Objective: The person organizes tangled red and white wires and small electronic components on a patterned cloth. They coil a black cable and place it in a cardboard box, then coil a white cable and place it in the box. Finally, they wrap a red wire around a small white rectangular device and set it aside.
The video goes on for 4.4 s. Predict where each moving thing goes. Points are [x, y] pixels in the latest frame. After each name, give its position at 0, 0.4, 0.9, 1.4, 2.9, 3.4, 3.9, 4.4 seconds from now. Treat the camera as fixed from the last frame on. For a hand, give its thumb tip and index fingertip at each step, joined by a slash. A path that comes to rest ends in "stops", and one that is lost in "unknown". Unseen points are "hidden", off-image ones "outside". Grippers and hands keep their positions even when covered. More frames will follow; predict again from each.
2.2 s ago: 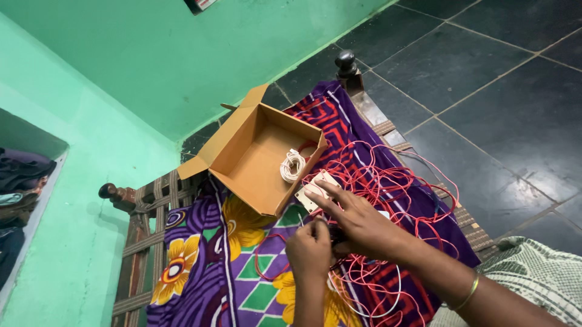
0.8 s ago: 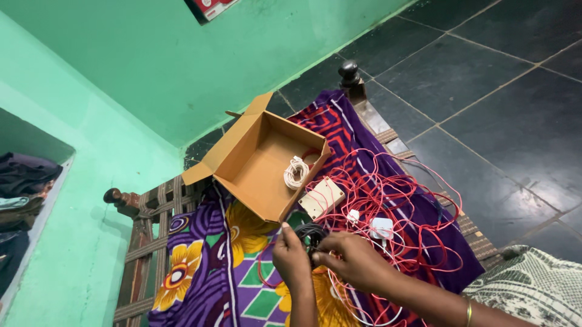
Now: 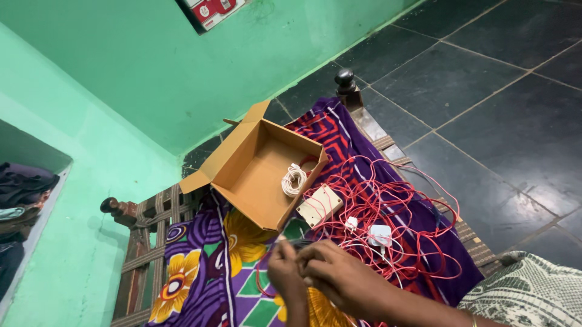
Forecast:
coiled black cable: [302, 246] [344, 259] [360, 259] [377, 259] [304, 248] [305, 250] [308, 251] [352, 258]
left hand: [282, 240]/[297, 252] [326, 239]/[336, 250] [350, 230]/[355, 234] [354, 240]/[363, 252] [278, 232]/[287, 242] [282, 231]/[288, 235] [279, 235]/[295, 245] [329, 238]/[336, 256]
right hand: [305, 284]/[307, 276] [348, 230]/[350, 248] [347, 211]/[349, 231] [355, 189]/[350, 203] [322, 257]/[320, 251] [315, 272]/[317, 272] [321, 277]/[321, 269] [339, 223]/[341, 222]

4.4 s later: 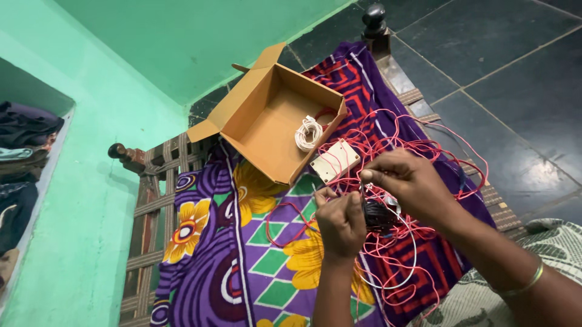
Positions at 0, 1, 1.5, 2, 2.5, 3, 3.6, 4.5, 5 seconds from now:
coiled black cable: [377, 214] [355, 222] [319, 203] [330, 203] [329, 200] [341, 201] [345, 205] [337, 199] [339, 199]
left hand: [354, 192]/[358, 211] [323, 203]/[340, 208] [283, 188]/[300, 197] [300, 183]/[312, 195] [301, 184]/[319, 198] [318, 184]/[328, 200] [320, 187]/[331, 203] [313, 190]/[325, 196] [318, 189]/[326, 200]
right hand: [365, 177]/[367, 176] [349, 202]/[343, 207] [334, 227]/[325, 215] [337, 224]/[336, 217] [338, 210]/[333, 217] [358, 190]/[361, 174] [354, 199]/[346, 191] [346, 209]/[342, 198] [346, 213]/[343, 204]

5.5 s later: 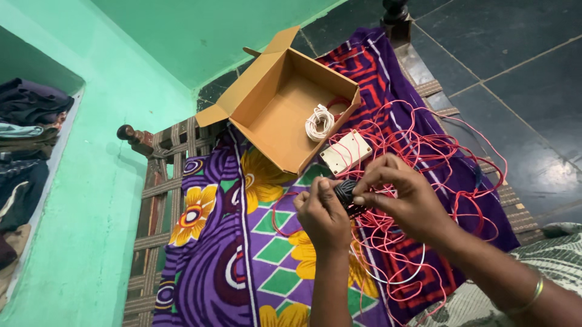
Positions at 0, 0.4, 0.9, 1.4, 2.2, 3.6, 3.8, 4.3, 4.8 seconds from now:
coiled black cable: [348, 195] [351, 195] [355, 201] [360, 195] [359, 200] [361, 193] [361, 194] [361, 200] [367, 205]
left hand: [324, 180]/[338, 182] [324, 180]/[335, 184] [336, 181]/[339, 194] [362, 192]/[356, 173] [370, 204]/[357, 175] [359, 184]/[346, 164] [359, 186]/[348, 166] [366, 199]/[355, 171] [376, 202]/[366, 173]
right hand: [357, 202]/[359, 195] [359, 194]/[357, 177] [357, 200]/[357, 176] [377, 182]/[372, 156] [374, 191]/[370, 155] [371, 182]/[359, 170] [371, 181]/[359, 170] [372, 192]/[365, 160] [379, 197]/[373, 175]

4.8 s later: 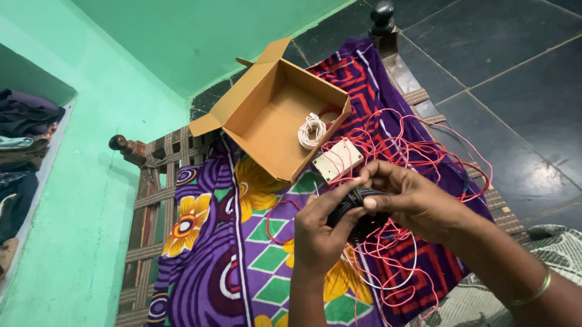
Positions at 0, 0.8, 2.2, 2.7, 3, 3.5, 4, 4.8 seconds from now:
coiled black cable: [358, 212] [362, 202] [366, 197] [364, 193] [289, 152] [291, 154] [287, 153] [291, 157]
left hand: [366, 208]/[356, 180] [370, 198]/[349, 190] [372, 185]/[358, 168] [355, 183]/[349, 175] [277, 149]/[274, 153] [283, 154]/[277, 158] [279, 155]/[276, 158] [391, 203]/[392, 187]
right hand: [370, 203]/[363, 181] [377, 187]/[373, 162] [367, 165]/[357, 164] [370, 159]/[361, 158] [393, 141]/[390, 136] [424, 160]/[413, 163] [444, 150]/[436, 165] [487, 104]/[471, 117]

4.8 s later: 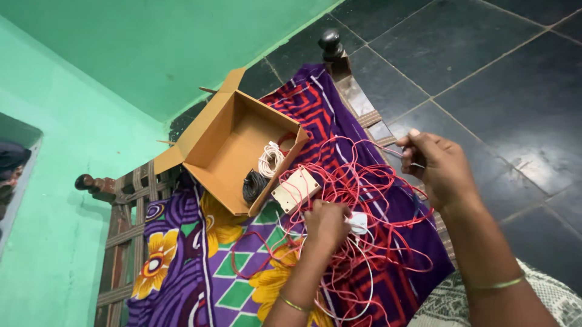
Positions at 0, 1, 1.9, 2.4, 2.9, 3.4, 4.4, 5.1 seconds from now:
white charger with cable: [357, 223] [357, 223] [357, 223] [355, 218] [352, 213] [349, 209] [306, 222] [305, 236]
tangled red wire: [364, 209] [342, 211] [349, 206] [342, 207] [349, 189] [346, 189] [352, 243] [352, 243]
left hand: [347, 223]/[349, 208] [246, 205]/[247, 203] [282, 221]/[285, 214] [357, 193]/[359, 188] [358, 208]/[357, 208] [357, 213]/[352, 197] [319, 235]/[298, 197] [325, 248]/[306, 223]
right hand: [416, 131]/[404, 143] [372, 151]/[367, 161] [368, 159]/[363, 168] [368, 159]/[363, 168] [365, 163]/[364, 177] [357, 166]/[358, 177] [322, 225]/[318, 214] [326, 227]/[314, 212]

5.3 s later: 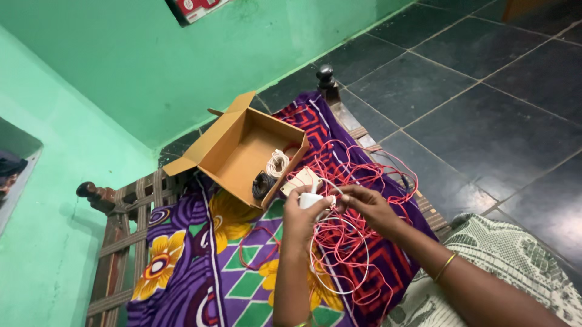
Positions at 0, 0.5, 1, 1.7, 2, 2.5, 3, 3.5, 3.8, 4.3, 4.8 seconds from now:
white charger with cable: [311, 202] [280, 193] [257, 195] [231, 209] [240, 207] [276, 207] [324, 220] [313, 211] [303, 199] [274, 203] [302, 206]
tangled red wire: [356, 218] [356, 218] [352, 215] [358, 215] [357, 220] [370, 220] stops
left hand: [331, 200]/[312, 190] [265, 185]/[275, 172] [245, 190]/[251, 158] [216, 199]/[212, 186] [227, 192]/[221, 182] [270, 182]/[266, 169] [341, 204]/[334, 184] [308, 185]/[313, 169] [290, 170]/[298, 176] [246, 177]/[259, 181] [295, 180]/[290, 171]
right hand: [343, 199]/[333, 192] [334, 197]/[327, 195] [296, 111]/[287, 104] [327, 163]/[325, 166] [323, 141]/[318, 139] [308, 127]/[301, 124] [333, 57]/[322, 58] [318, 121]/[305, 126] [316, 135]/[307, 138] [325, 209]/[326, 205] [327, 190]/[322, 188]

